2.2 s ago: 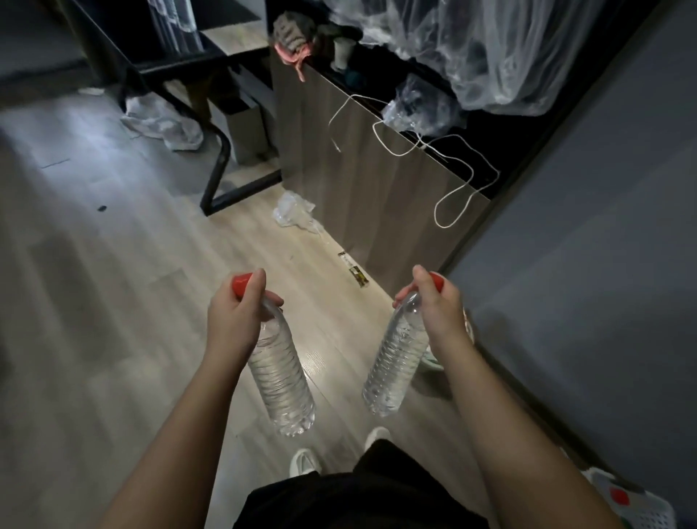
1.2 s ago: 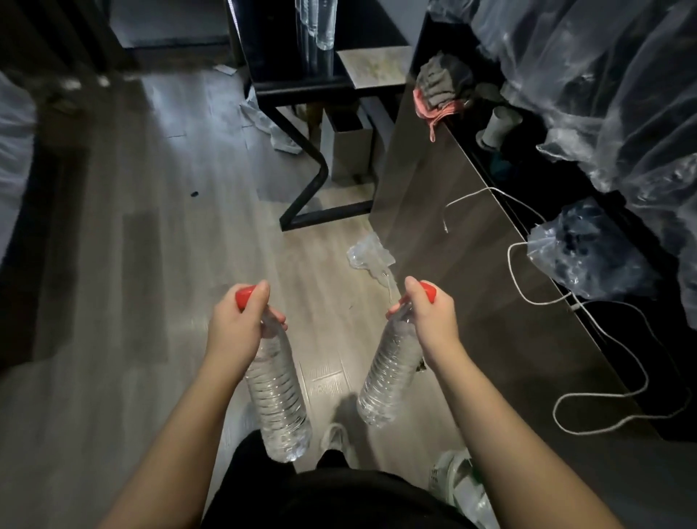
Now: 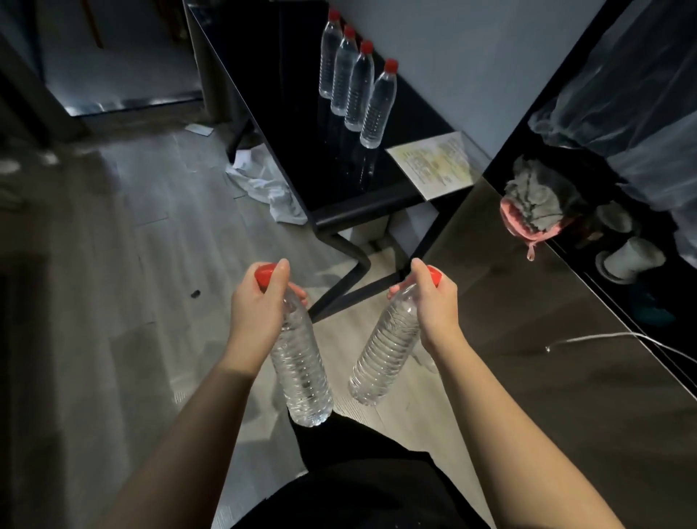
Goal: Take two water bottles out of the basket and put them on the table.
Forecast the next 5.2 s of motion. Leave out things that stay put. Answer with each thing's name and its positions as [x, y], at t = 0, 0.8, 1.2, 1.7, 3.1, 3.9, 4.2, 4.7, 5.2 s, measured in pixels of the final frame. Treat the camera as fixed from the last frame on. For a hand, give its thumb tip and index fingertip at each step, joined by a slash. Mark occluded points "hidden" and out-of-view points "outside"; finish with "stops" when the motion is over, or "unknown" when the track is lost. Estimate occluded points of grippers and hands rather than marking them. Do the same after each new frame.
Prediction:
clear water bottle with red cap: [296, 349] [269, 138] [284, 95] [314, 82] [339, 89] [344, 103] [346, 107] stops
clear water bottle with red cap: [390, 340] [333, 134] [334, 109] [332, 90] [352, 94] [356, 99] [357, 105] [359, 113] [359, 113]
left hand: [285, 257]/[288, 271] [279, 68]/[279, 85] [311, 44]/[306, 53] [334, 52]/[329, 53] [336, 80]/[350, 62] [336, 96]/[352, 76] [335, 100]/[349, 84] [303, 147]/[320, 136] [306, 247]/[333, 238]
right hand: [413, 261]/[405, 284] [347, 74]/[342, 91] [357, 67]/[349, 84] [350, 73]/[345, 77] [346, 84]/[367, 81] [347, 94]/[369, 89] [343, 100]/[371, 97] [318, 188]/[350, 200] [293, 332]/[327, 361]

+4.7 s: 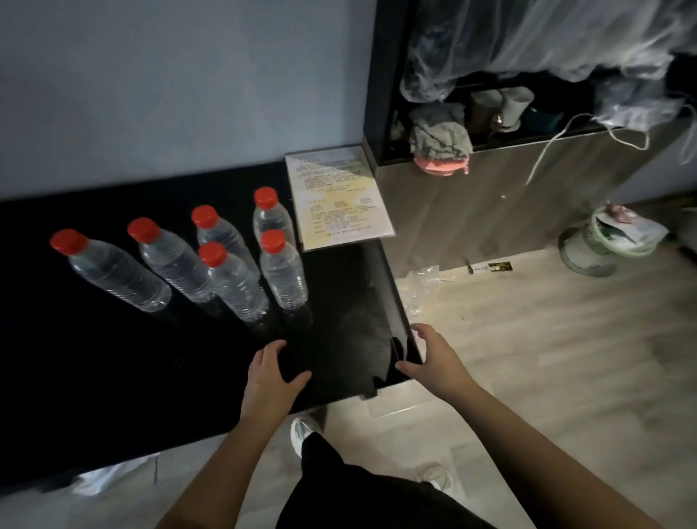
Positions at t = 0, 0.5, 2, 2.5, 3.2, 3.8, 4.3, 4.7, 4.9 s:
left hand: [308, 370]/[283, 338] [504, 401]/[482, 363] outside outside outside outside outside outside outside
right hand: [396, 365]/[411, 325] [623, 440]/[639, 404] outside outside outside outside outside outside outside

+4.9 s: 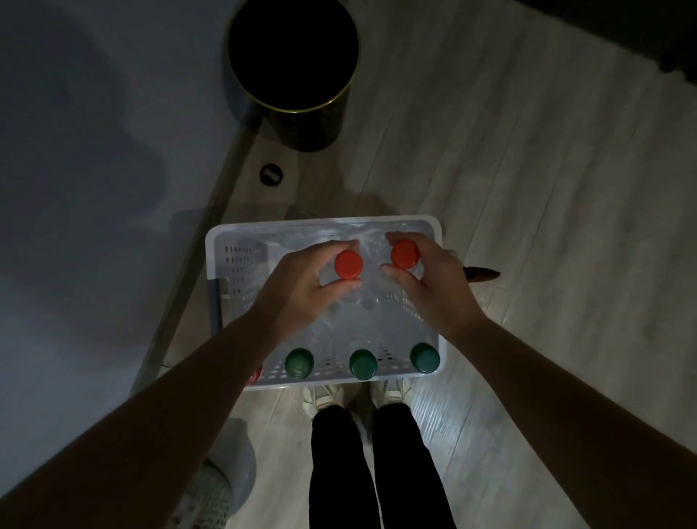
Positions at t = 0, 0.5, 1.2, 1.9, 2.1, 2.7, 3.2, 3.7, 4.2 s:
clear water bottle with red cap: [348, 285] [317, 288] [205, 355] hidden hidden hidden hidden hidden hidden
clear water bottle with red cap: [395, 276] [384, 286] [449, 299] hidden hidden hidden hidden hidden hidden
left hand: [361, 282]/[355, 243] [321, 282]/[317, 242] [234, 273]/[209, 219] unknown
right hand: [384, 266]/[389, 240] [370, 281]/[376, 243] [447, 192]/[431, 158] unknown

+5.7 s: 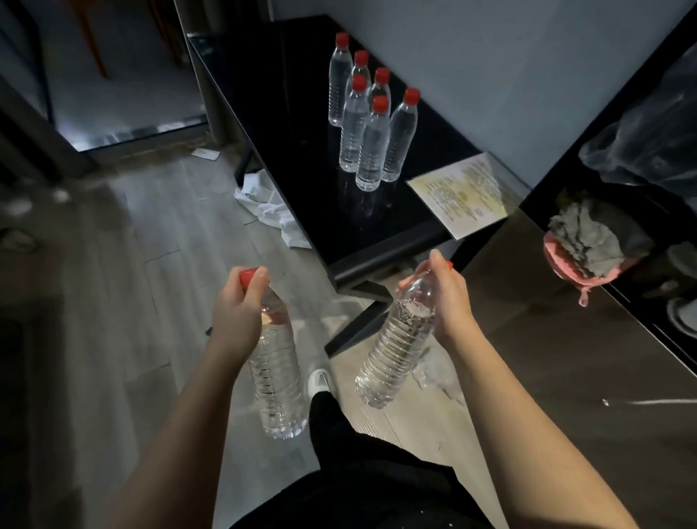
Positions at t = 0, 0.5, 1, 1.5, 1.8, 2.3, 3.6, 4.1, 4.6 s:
clear water bottle with red cap: [272, 358] [255, 254] [260, 190] [279, 146] [304, 137] [310, 143] [339, 146] [334, 133] [334, 133]
clear water bottle with red cap: [401, 338] [359, 219] [330, 170] [313, 128] [318, 118] [319, 125] [340, 115] [340, 124] [340, 124]
left hand: [265, 266]/[269, 282] [250, 148]/[255, 156] [261, 84]/[262, 98] [277, 47]/[278, 57] [293, 51]/[295, 55] [293, 77]/[302, 65] [310, 96]/[321, 84] [295, 157]/[309, 153] [294, 278]/[313, 275]
right hand: [428, 253]/[415, 273] [371, 134]/[362, 152] [336, 93]/[331, 113] [311, 62]/[313, 86] [312, 66]/[319, 79] [311, 88]/[321, 87] [323, 78]/[342, 81] [295, 207]/[311, 224] [252, 370]/[267, 396]

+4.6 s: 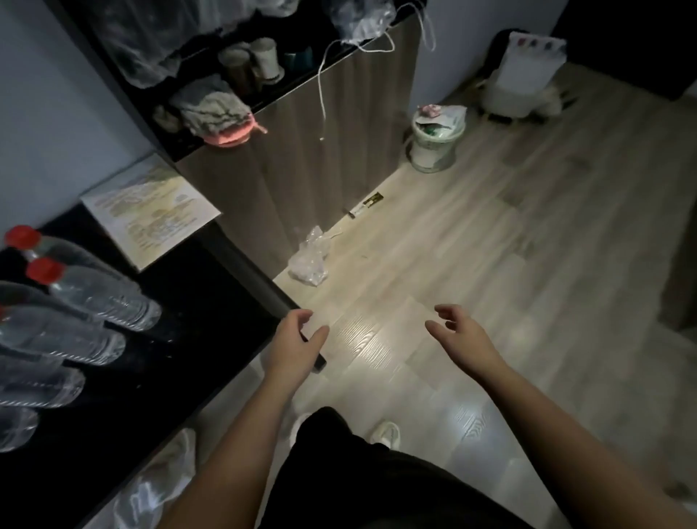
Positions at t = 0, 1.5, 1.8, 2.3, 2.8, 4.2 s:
left hand: [326, 325]/[313, 311] [482, 112]/[471, 110] [523, 87]/[511, 88] [555, 44]/[545, 45] [554, 7]/[547, 9] [553, 46]/[547, 45]
right hand: [426, 321]/[434, 307] [554, 134]/[557, 135] [595, 105]/[595, 108] [617, 66]/[615, 70] [612, 13]/[612, 19] [559, 54]/[562, 50]

